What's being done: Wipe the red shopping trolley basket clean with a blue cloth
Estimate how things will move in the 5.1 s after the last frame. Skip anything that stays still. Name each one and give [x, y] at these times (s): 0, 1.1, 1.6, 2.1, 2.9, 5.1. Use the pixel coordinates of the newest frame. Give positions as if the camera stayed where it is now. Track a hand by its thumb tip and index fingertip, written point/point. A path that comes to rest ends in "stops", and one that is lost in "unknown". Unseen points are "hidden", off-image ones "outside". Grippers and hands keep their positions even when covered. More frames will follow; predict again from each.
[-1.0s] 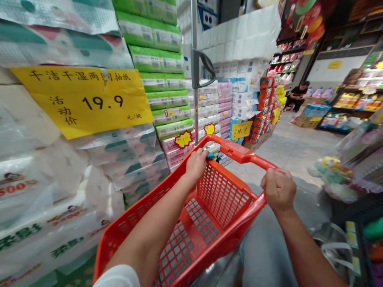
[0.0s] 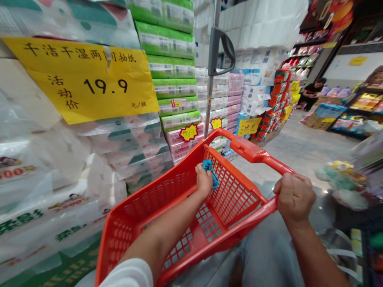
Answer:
blue cloth: [210, 173] [222, 206] [220, 212] [210, 198] [262, 213] [195, 268]
left hand: [216, 172]/[211, 166] [219, 190]/[215, 185] [225, 208]/[221, 201] [219, 188]/[214, 182] [248, 207]/[261, 202] [192, 250]/[187, 242]
right hand: [286, 179]/[276, 195] [283, 182]/[275, 198] [284, 183]/[275, 200] [281, 181]/[273, 198] [287, 210]/[276, 217] unknown

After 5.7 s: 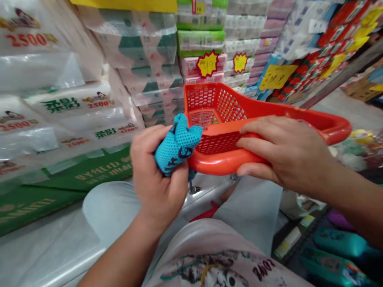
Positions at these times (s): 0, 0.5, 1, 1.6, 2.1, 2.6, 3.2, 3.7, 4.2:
red shopping trolley: [227, 128] [222, 125] [223, 126] [221, 119] [233, 123] [224, 117] [211, 116] [205, 121] [204, 123]
blue cloth: [177, 145] [197, 188] [112, 115] [164, 100] [164, 101] [156, 97] [161, 110] [143, 105] [145, 88]
left hand: [183, 159]/[172, 131] [186, 185]/[189, 162] [116, 130]/[106, 104] [161, 113]/[160, 89] [161, 116]/[158, 92] [163, 109]/[154, 91] [163, 115]/[154, 103] [147, 109]/[137, 100] [149, 94]/[142, 83]
right hand: [235, 176]/[238, 154] [231, 178]/[217, 127] [256, 209]/[255, 188] [252, 143]/[250, 129] [223, 132]/[222, 125] [203, 122]/[207, 122] [195, 125]/[197, 136] [176, 134]/[179, 141] [164, 119]/[170, 126]

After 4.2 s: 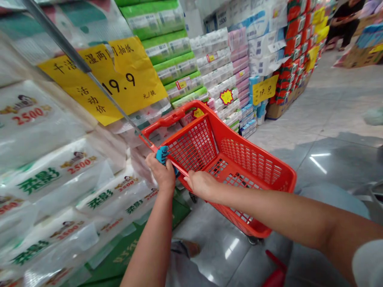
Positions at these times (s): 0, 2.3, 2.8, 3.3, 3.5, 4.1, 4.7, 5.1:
red shopping trolley: [221, 163] [227, 163] [225, 158] [224, 154] [216, 152] [218, 155] [220, 150] [214, 152]
blue cloth: [163, 155] [207, 183] [201, 191] [193, 202] [174, 216] [168, 193] [208, 174] [216, 175]
left hand: [166, 159]/[159, 153] [211, 186]/[202, 179] unknown
right hand: [185, 177]/[191, 178] [226, 176]/[231, 166] unknown

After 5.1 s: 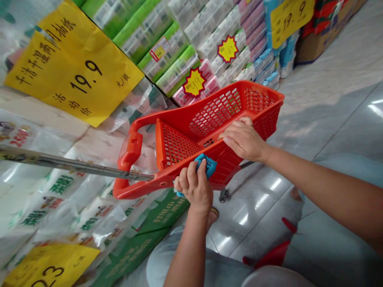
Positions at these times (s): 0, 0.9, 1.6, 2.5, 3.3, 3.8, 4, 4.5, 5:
blue cloth: [203, 167] [205, 181] [217, 158] [253, 119] [260, 120] [258, 118] [254, 127] [239, 137] [242, 146]
left hand: [197, 174]/[200, 164] [200, 185]/[202, 175] [214, 163]/[211, 151] [213, 142]/[209, 146] [218, 139]/[211, 147] stops
right hand: [224, 140]/[220, 142] [219, 141]/[215, 143] [226, 170]/[218, 144] [255, 122]/[251, 105] [259, 115]/[263, 99] [261, 118]/[268, 100] [253, 130]/[258, 112] [243, 144]/[240, 131] [249, 144]/[249, 132]

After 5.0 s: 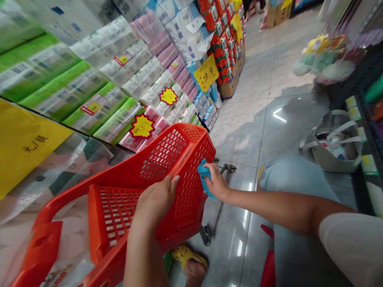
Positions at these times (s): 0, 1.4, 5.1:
blue cloth: [205, 175] [202, 183] [219, 166]
right hand: [210, 171]/[206, 161] [202, 188]/[197, 176] [220, 168]/[217, 165]

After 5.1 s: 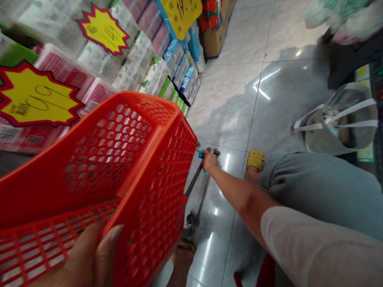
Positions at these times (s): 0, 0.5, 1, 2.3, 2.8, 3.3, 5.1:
blue cloth: [203, 157] [202, 166] [195, 174] [210, 147] [216, 156] [190, 156] hidden
right hand: [205, 160]/[201, 156] [205, 168]/[202, 160] [199, 170]/[198, 159] [208, 149]/[200, 123] [218, 147]/[212, 128] [203, 183]/[175, 169] unknown

